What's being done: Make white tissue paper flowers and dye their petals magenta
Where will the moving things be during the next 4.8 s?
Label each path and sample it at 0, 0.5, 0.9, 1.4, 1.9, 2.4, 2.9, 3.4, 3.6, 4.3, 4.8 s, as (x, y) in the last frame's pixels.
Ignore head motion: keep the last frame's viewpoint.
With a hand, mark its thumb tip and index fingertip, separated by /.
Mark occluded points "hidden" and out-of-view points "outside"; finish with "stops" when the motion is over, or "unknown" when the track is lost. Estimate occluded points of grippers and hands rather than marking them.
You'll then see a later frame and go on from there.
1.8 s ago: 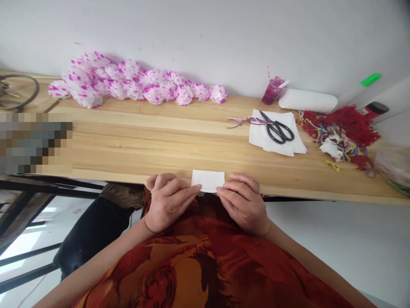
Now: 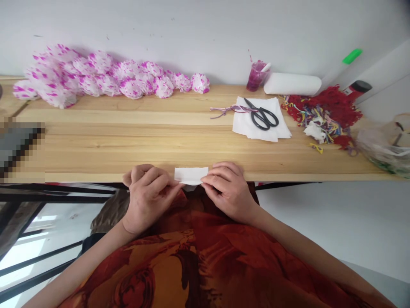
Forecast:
left hand: (180, 183)/(174, 187) (180, 181)/(177, 184) (180, 182)/(176, 185) (180, 182)/(177, 185) (180, 181)/(176, 185) (178, 182)/(179, 183) (176, 184)/(183, 180) (176, 185)/(183, 181) (177, 185)/(183, 181) (179, 187)/(182, 183) (179, 184)/(178, 186)

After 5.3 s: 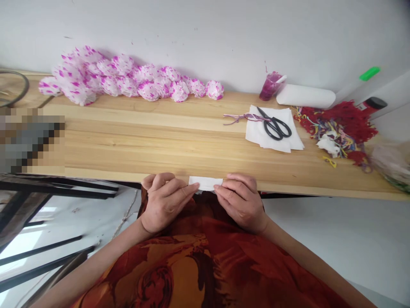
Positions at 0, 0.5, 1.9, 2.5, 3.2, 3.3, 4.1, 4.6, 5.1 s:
folded white tissue paper: (206, 183) (207, 187) (207, 188) (206, 190) (206, 188) (206, 188) (215, 115) (216, 117) (216, 120)
left hand: (189, 189)/(197, 185) (191, 190)/(194, 188) (191, 190)/(194, 188) (192, 190)/(192, 190) (190, 188)/(199, 183) (190, 189)/(198, 185) (206, 113)/(206, 115) (210, 115)/(211, 118) (211, 119)/(213, 119)
right hand: (220, 193)/(215, 190) (220, 192)/(219, 193) (221, 194)/(218, 192) (222, 193)/(220, 194) (221, 193)/(216, 189) (221, 192)/(217, 190) (228, 117)/(226, 118) (226, 118)/(223, 121) (215, 123)/(215, 119)

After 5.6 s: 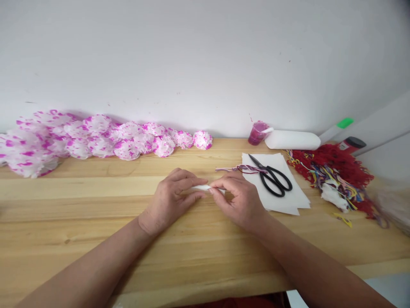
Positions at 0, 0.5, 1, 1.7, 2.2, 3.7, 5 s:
folded white tissue paper: (206, 187) (206, 190) (208, 191) (205, 192) (205, 191) (204, 179) (198, 175)
left hand: (202, 191)/(206, 182) (202, 190)/(206, 189) (199, 191)/(205, 188) (203, 195)/(205, 189) (201, 191)/(201, 192) (205, 187)/(202, 187) (197, 186)/(195, 186)
right hand: (214, 187)/(212, 192) (211, 192)/(210, 189) (211, 195)/(210, 189) (212, 192)/(209, 193) (212, 190)/(211, 191) (206, 191)/(206, 194) (245, 168)/(239, 162)

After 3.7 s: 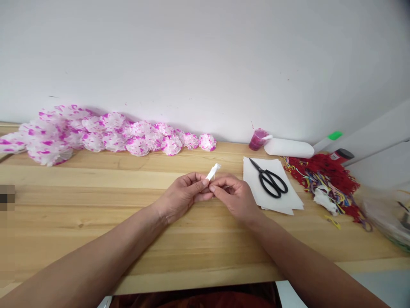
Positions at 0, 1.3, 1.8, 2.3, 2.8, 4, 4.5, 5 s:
folded white tissue paper: (210, 175) (206, 170) (217, 186) (214, 187) (215, 188) (205, 178) (215, 199) (213, 186)
dark red yarn strand: hidden (207, 180) hidden hidden hidden (208, 190) (217, 193) (210, 188)
left hand: (211, 182)/(208, 183) (206, 180)/(203, 181) (215, 190)/(211, 190) (211, 187)/(210, 188) (210, 189)/(212, 190) (197, 180)/(199, 180) (207, 197)/(210, 197) (212, 188)/(208, 188)
right hand: (211, 187)/(211, 190) (246, 169)/(240, 164) (210, 195)/(208, 177) (213, 190)/(216, 186) (215, 191)/(217, 190) (216, 199)/(214, 203) (227, 189)/(222, 192) (212, 195)/(213, 201)

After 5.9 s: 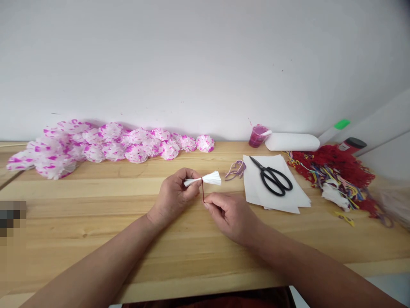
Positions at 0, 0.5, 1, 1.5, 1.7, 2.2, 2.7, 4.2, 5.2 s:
folded white tissue paper: (204, 180) (204, 181) (215, 202) (210, 187) (206, 180) (211, 184) (213, 187) (211, 199) (211, 204)
dark red yarn strand: (203, 191) (203, 192) (217, 193) (206, 189) (203, 182) (208, 187) (210, 189) (206, 197) hidden
left hand: (201, 181)/(198, 182) (199, 183)/(198, 184) (204, 200)/(209, 200) (207, 189)/(204, 190) (205, 183)/(201, 186) (209, 187)/(204, 188) (207, 191)/(205, 190) (213, 201)/(214, 193) (210, 198)/(213, 199)
right hand: (210, 205)/(209, 214) (211, 208)/(208, 213) (227, 184)/(223, 191) (208, 198)/(208, 200) (209, 194)/(206, 189) (205, 194)/(210, 190) (209, 195)/(212, 188) (210, 200)/(217, 200) (209, 200)/(214, 203)

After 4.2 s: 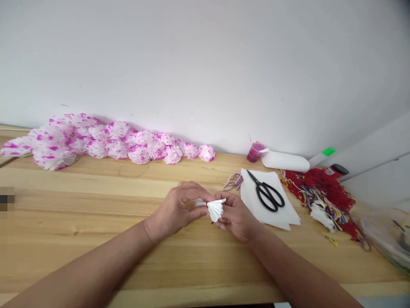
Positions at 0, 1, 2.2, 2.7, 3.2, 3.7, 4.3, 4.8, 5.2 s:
folded white tissue paper: (211, 207) (211, 212) (198, 220) (206, 222) (203, 221) (199, 216) (206, 219) (207, 226) (208, 220)
dark red yarn strand: (207, 204) hidden (209, 202) (212, 206) (215, 204) (212, 203) (214, 199) (213, 208) (211, 206)
left hand: (213, 209)/(214, 201) (210, 206)/(213, 208) (212, 207)/(211, 201) (213, 209)/(208, 208) (211, 205)/(206, 205) (209, 202)/(203, 201) (210, 204)/(205, 201) (214, 216)/(211, 211) (211, 208)/(204, 206)
right hand: (211, 208)/(216, 208) (209, 208)/(213, 211) (212, 200)/(218, 210) (215, 198)/(221, 208) (220, 194)/(223, 202) (215, 208)/(221, 216) (220, 195)/(223, 208) (214, 199)/(216, 211) (210, 208)/(207, 199)

